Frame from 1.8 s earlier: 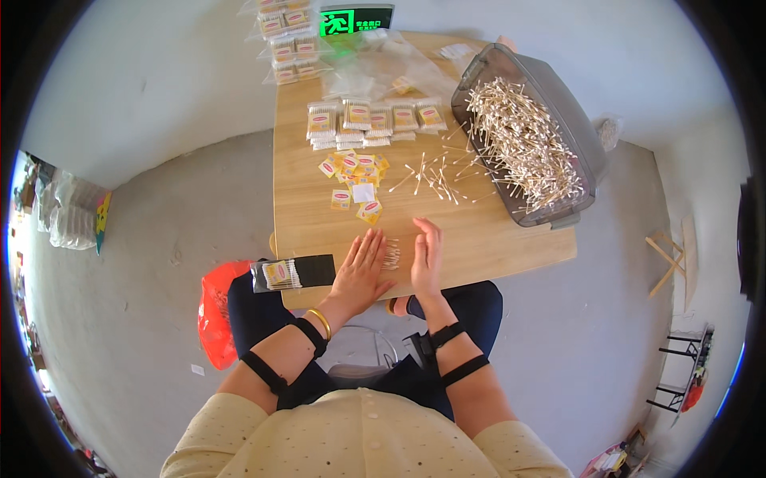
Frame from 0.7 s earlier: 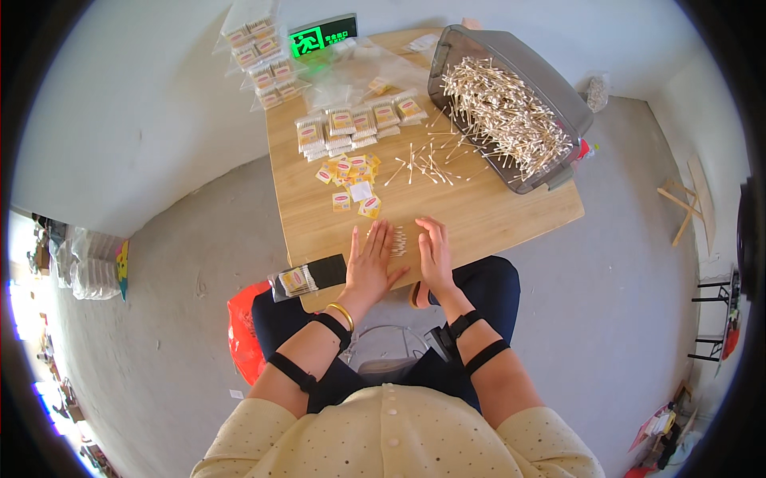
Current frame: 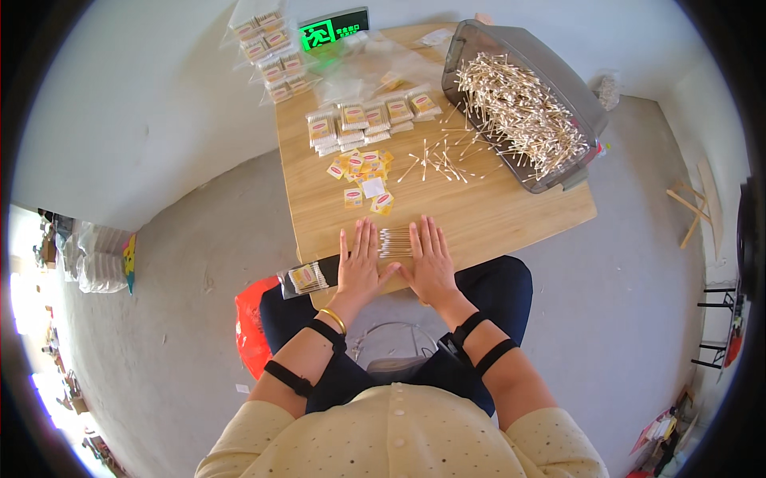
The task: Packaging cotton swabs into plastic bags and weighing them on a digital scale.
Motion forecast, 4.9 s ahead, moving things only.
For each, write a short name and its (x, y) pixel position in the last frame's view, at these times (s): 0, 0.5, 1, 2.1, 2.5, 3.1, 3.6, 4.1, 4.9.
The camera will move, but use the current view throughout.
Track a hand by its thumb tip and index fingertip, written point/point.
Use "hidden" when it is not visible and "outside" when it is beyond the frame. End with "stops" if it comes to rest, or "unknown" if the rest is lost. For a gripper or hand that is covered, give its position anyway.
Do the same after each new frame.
left hand: (399, 263)/(372, 225) (398, 260)/(375, 223) (399, 262)/(384, 226) (382, 263)/(366, 231) (384, 284)/(371, 253) (386, 283)/(375, 254) (387, 279)/(376, 252) (387, 279)/(376, 252) (388, 284)/(385, 256)

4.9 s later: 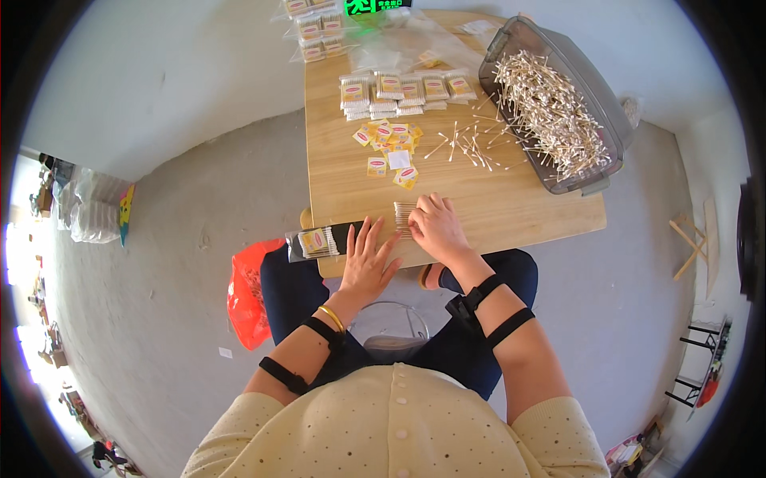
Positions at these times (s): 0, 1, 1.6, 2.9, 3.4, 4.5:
left hand: (398, 260)/(399, 232) (389, 270)/(387, 266) (221, 305)/(213, 295) (396, 271)/(407, 237) (396, 271)/(407, 234) (393, 256)/(381, 230)
right hand: (415, 226)/(416, 226) (411, 276)/(413, 271) (414, 274)/(416, 266) (421, 228)/(420, 225) (421, 228)/(420, 227) (426, 229)/(416, 222)

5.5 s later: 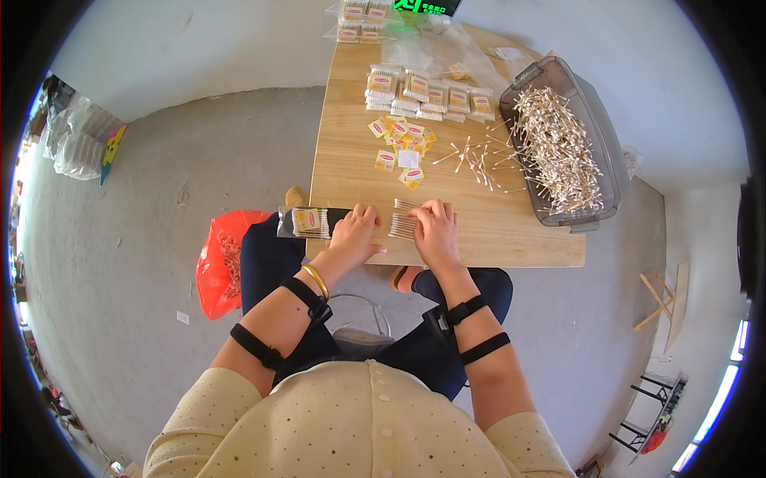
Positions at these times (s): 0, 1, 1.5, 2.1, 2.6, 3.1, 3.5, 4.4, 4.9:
right hand: (418, 224)/(412, 218) (422, 212)/(415, 201) (423, 212)/(416, 205) (416, 251)/(416, 229) (407, 263)/(406, 242) (405, 256)/(405, 236) (405, 251)/(406, 233) (409, 243)/(410, 226) (410, 229)/(411, 213)

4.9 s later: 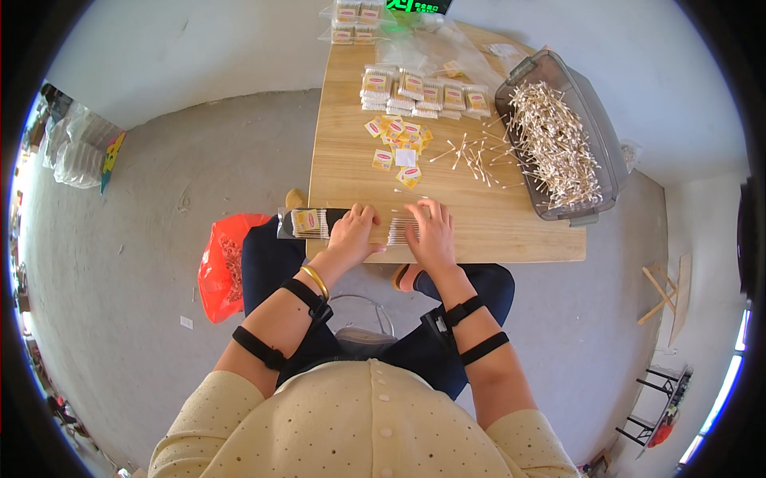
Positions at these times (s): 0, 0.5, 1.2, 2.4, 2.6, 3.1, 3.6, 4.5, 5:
row of cotton swabs: (405, 231) (404, 234) (402, 234) (334, 223) (334, 223) (330, 224) (318, 223) hidden hidden
left hand: (381, 250)/(374, 221) (390, 257)/(377, 217) (346, 216)/(315, 185) (290, 197)/(294, 221) (281, 197)/(293, 218) (292, 199)/(291, 217) (293, 200)/(293, 216) (407, 235)/(407, 199) (403, 242)/(405, 204)
right hand: (409, 228)/(410, 211) (408, 250)/(426, 213) (393, 247)/(413, 213) (312, 245)/(334, 203) (330, 244)/(357, 202) (321, 249)/(350, 205) (315, 248)/(339, 206) (441, 168)/(441, 159) (415, 209)/(417, 206)

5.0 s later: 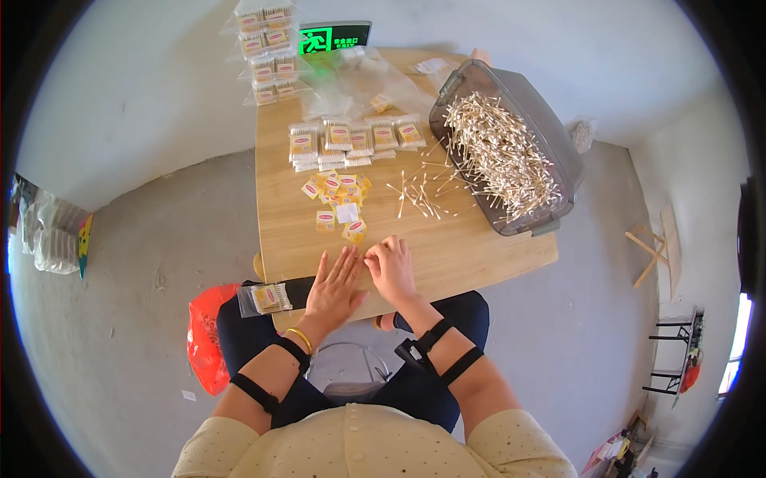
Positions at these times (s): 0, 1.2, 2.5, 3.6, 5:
single cotton swab: hidden (387, 248) (376, 264) stops
single cotton swab: hidden hidden hidden (385, 222) (282, 372)
right hand: (371, 257)/(372, 255) (385, 253)/(387, 251) (393, 215)/(395, 215) (393, 228)/(397, 227) (300, 378)/(292, 377)

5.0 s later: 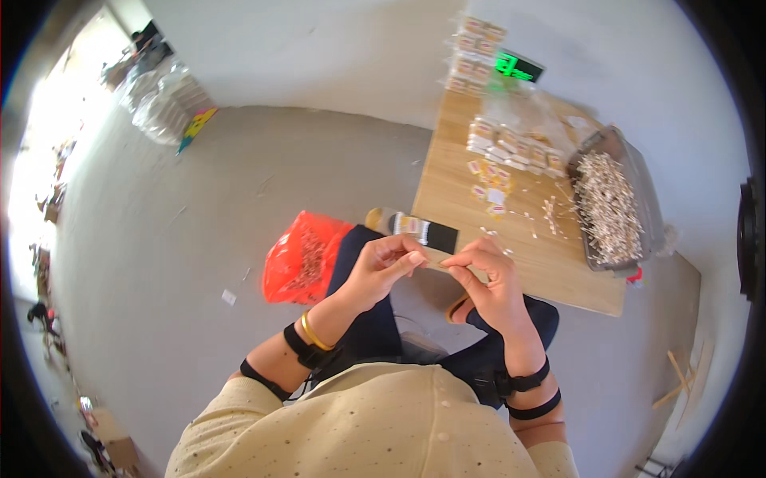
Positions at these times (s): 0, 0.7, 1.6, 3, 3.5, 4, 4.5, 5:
single cotton swab: (434, 263) (365, 267) hidden hidden hidden hidden hidden hidden
single cotton swab: hidden (530, 225) (530, 225) (530, 225) (530, 225) (526, 221) (497, 241) (497, 247)
left hand: (420, 253)/(423, 261) (350, 262)/(361, 268) (352, 232)/(349, 218) (483, 274)/(477, 234) (484, 268)/(489, 235) stops
right hand: (448, 272)/(445, 267) (381, 271)/(374, 265) (492, 277)/(493, 274) (476, 271)/(505, 244) (494, 265)/(516, 241) (522, 231)/(527, 229) (496, 243)/(500, 239) (538, 218)/(544, 219)

